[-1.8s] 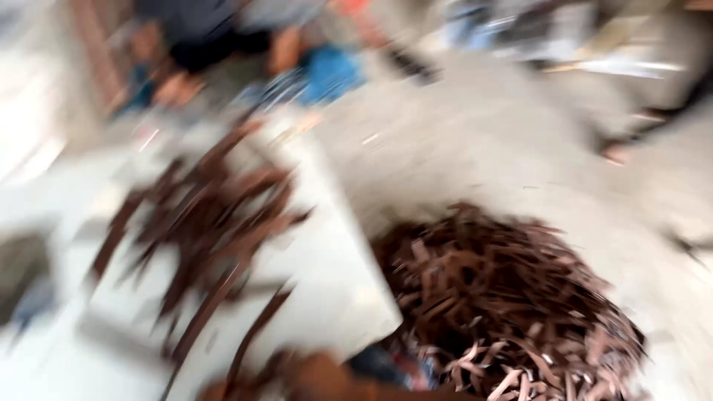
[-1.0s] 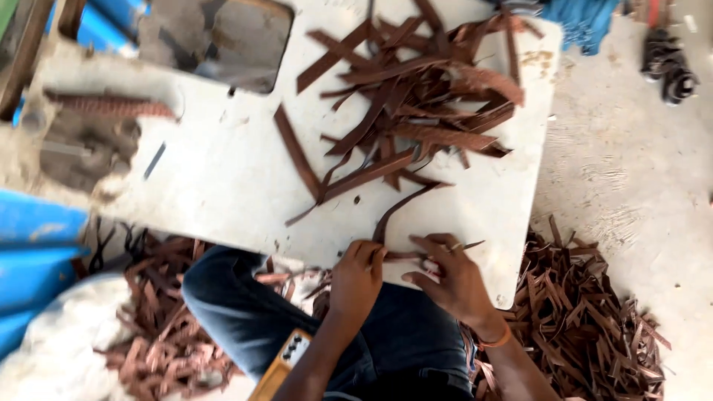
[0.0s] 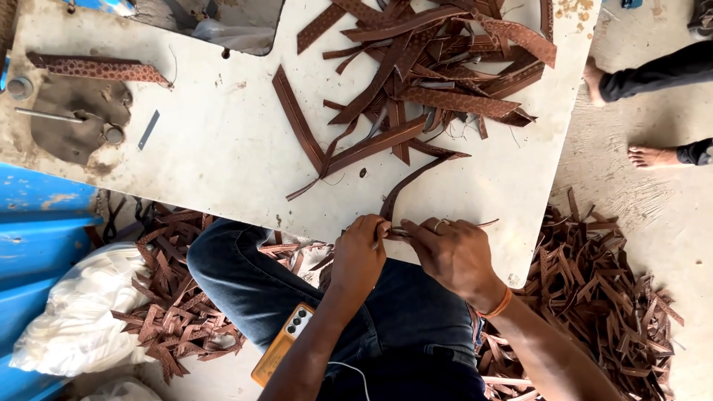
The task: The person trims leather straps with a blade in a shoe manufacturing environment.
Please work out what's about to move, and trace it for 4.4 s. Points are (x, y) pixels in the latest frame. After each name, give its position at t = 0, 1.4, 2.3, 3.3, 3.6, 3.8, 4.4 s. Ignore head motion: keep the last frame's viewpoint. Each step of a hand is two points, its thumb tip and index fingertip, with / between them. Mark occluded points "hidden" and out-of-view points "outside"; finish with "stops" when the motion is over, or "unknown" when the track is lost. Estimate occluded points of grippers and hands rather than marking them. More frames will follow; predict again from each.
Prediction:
left hand: (385, 225)/(382, 223) (386, 245)/(386, 231) (375, 229)/(376, 225) (362, 231)/(362, 229) (365, 233)/(362, 231) (358, 227)/(357, 229) (354, 231)/(354, 231)
right hand: (406, 236)/(404, 224) (401, 235)/(398, 223) (402, 239)/(395, 228) (395, 244)/(395, 229) (395, 238)/(391, 227) (396, 240)/(393, 226) (390, 237)/(399, 233)

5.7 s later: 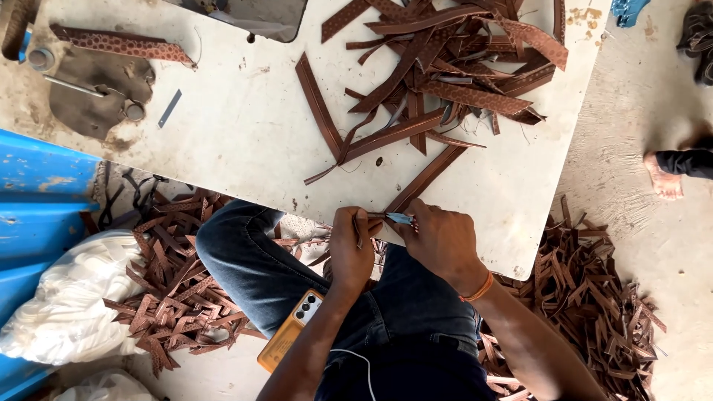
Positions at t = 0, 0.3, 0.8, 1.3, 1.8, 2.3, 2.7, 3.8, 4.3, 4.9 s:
small red-handled snip blade: (402, 219) (398, 217) (437, 266) (413, 240) (390, 216) (421, 229) (421, 217) (405, 228) (405, 226) (390, 221)
brown V-shaped leather strap: (410, 193) (409, 192) (433, 224) (97, 370) hidden hidden hidden hidden hidden hidden
brown V-shaped leather strap: (325, 123) (325, 123) (325, 123) (325, 123) (326, 150) (353, 178) (381, 186) stops
left hand: (364, 213)/(366, 217) (361, 215)/(365, 217) (265, 243)/(277, 240) (331, 248)/(325, 235) (342, 185)/(336, 173) (351, 215)/(352, 205) (383, 221)/(375, 214) (372, 216)/(370, 213) stops
right hand: (398, 225)/(414, 215) (393, 223)/(406, 217) (417, 270)/(424, 252) (338, 238)/(323, 205) (387, 214)/(380, 189) (414, 227)/(412, 209) (423, 216)/(424, 202) (402, 232)/(402, 211) (398, 225)/(403, 212) (397, 225)/(394, 212)

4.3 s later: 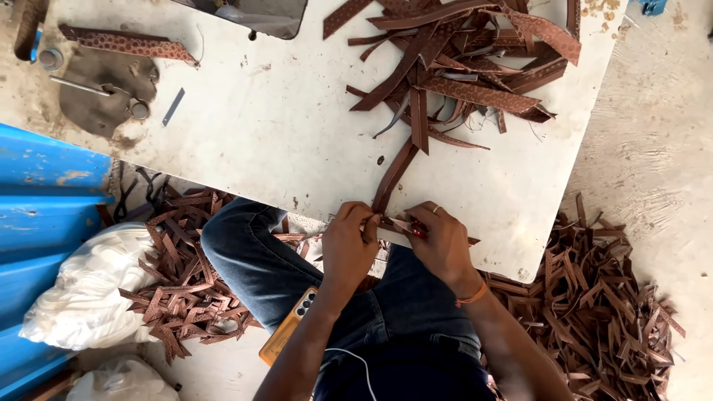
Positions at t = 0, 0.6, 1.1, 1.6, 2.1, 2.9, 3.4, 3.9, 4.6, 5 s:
small red-handled snip blade: (409, 227) (393, 222) (395, 223) (392, 217) (397, 224) (396, 224) (393, 221) (390, 219) stops
left hand: (376, 217)/(373, 217) (375, 217)/(373, 216) (372, 217)/(370, 213) (379, 223)/(375, 220) (369, 221)/(366, 217) (367, 222)/(360, 219) (365, 221)/(360, 220) (369, 226)/(363, 224) (360, 233)/(352, 230) (357, 230)/(350, 227)
right hand: (401, 226)/(407, 213) (400, 226)/(397, 213) (399, 226)/(397, 216) (396, 223)/(394, 211) (401, 229)/(397, 215) (395, 228)/(397, 217) (390, 225)/(394, 216) stops

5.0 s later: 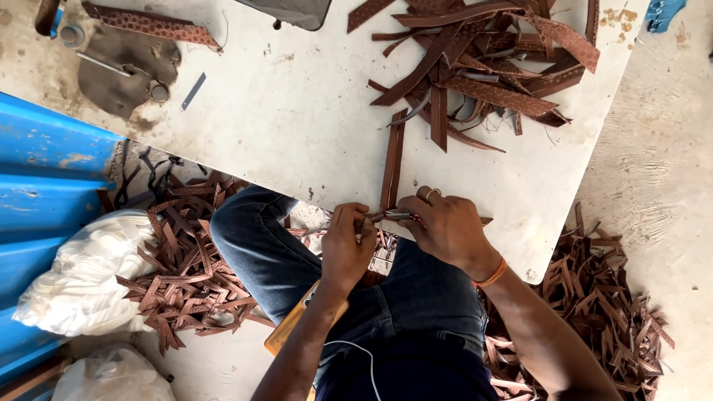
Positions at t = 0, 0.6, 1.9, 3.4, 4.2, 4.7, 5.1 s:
small red-handled snip blade: (400, 215) (423, 207) hidden (445, 214) stops
brown V-shaped leather strap: (392, 175) (385, 180) (169, 315) hidden hidden hidden hidden
brown V-shaped leather strap: (502, 97) (502, 97) (502, 97) (409, 181) (402, 174) stops
left hand: (370, 222)/(363, 218) (366, 223)/(361, 221) (336, 256)/(323, 238) (374, 206)/(383, 207) (392, 221)/(390, 210) (385, 214)/(383, 207) (407, 232)/(412, 214)
right hand: (403, 224)/(404, 205) (409, 213)/(414, 203) (410, 172)/(403, 147) (432, 211)/(437, 194) (444, 219)/(441, 205) (451, 221)/(443, 207) (456, 221)/(449, 208)

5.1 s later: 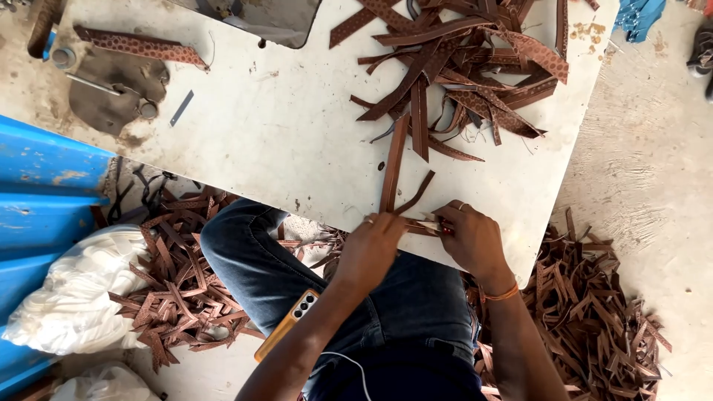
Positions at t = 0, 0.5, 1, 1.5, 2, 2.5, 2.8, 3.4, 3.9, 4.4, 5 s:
small red-handled snip blade: (435, 225) (443, 208) (430, 215) (420, 243) (431, 233) (424, 232) (405, 220) (410, 222) (402, 217) (399, 215) (402, 221)
brown V-shaped leather strap: (391, 185) (390, 184) (393, 184) (406, 182) (406, 179) (404, 181) stops
left hand: (395, 239)/(399, 222) (384, 230)/(380, 218) (379, 238)/(385, 213) (388, 227)/(392, 213) (388, 208)/(389, 209) (388, 213)/(388, 211) (389, 213)/(390, 212) (380, 209)/(384, 209) (380, 210)/(384, 210) (385, 215)/(387, 211) (380, 211)/(382, 212)
right hand: (442, 227)/(436, 215) (424, 207)/(435, 200) (407, 212)/(412, 208) (411, 241)/(401, 221) (419, 233)/(418, 206) (411, 228)/(412, 213) (408, 227)/(407, 214) (407, 225)/(407, 213) (403, 222)/(401, 210) (405, 221)/(401, 208) (406, 225)/(405, 213)

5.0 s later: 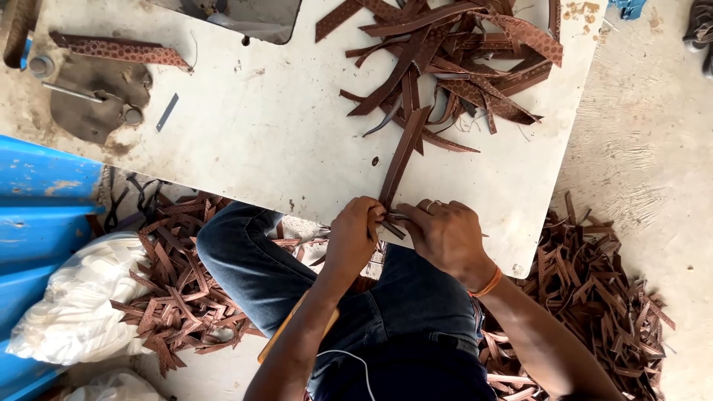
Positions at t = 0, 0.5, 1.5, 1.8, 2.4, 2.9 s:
left hand: (375, 207)/(378, 208) (371, 206)/(376, 209) (371, 219)/(369, 214) (368, 216)/(365, 213) (361, 213)/(363, 212) (361, 215)/(364, 214)

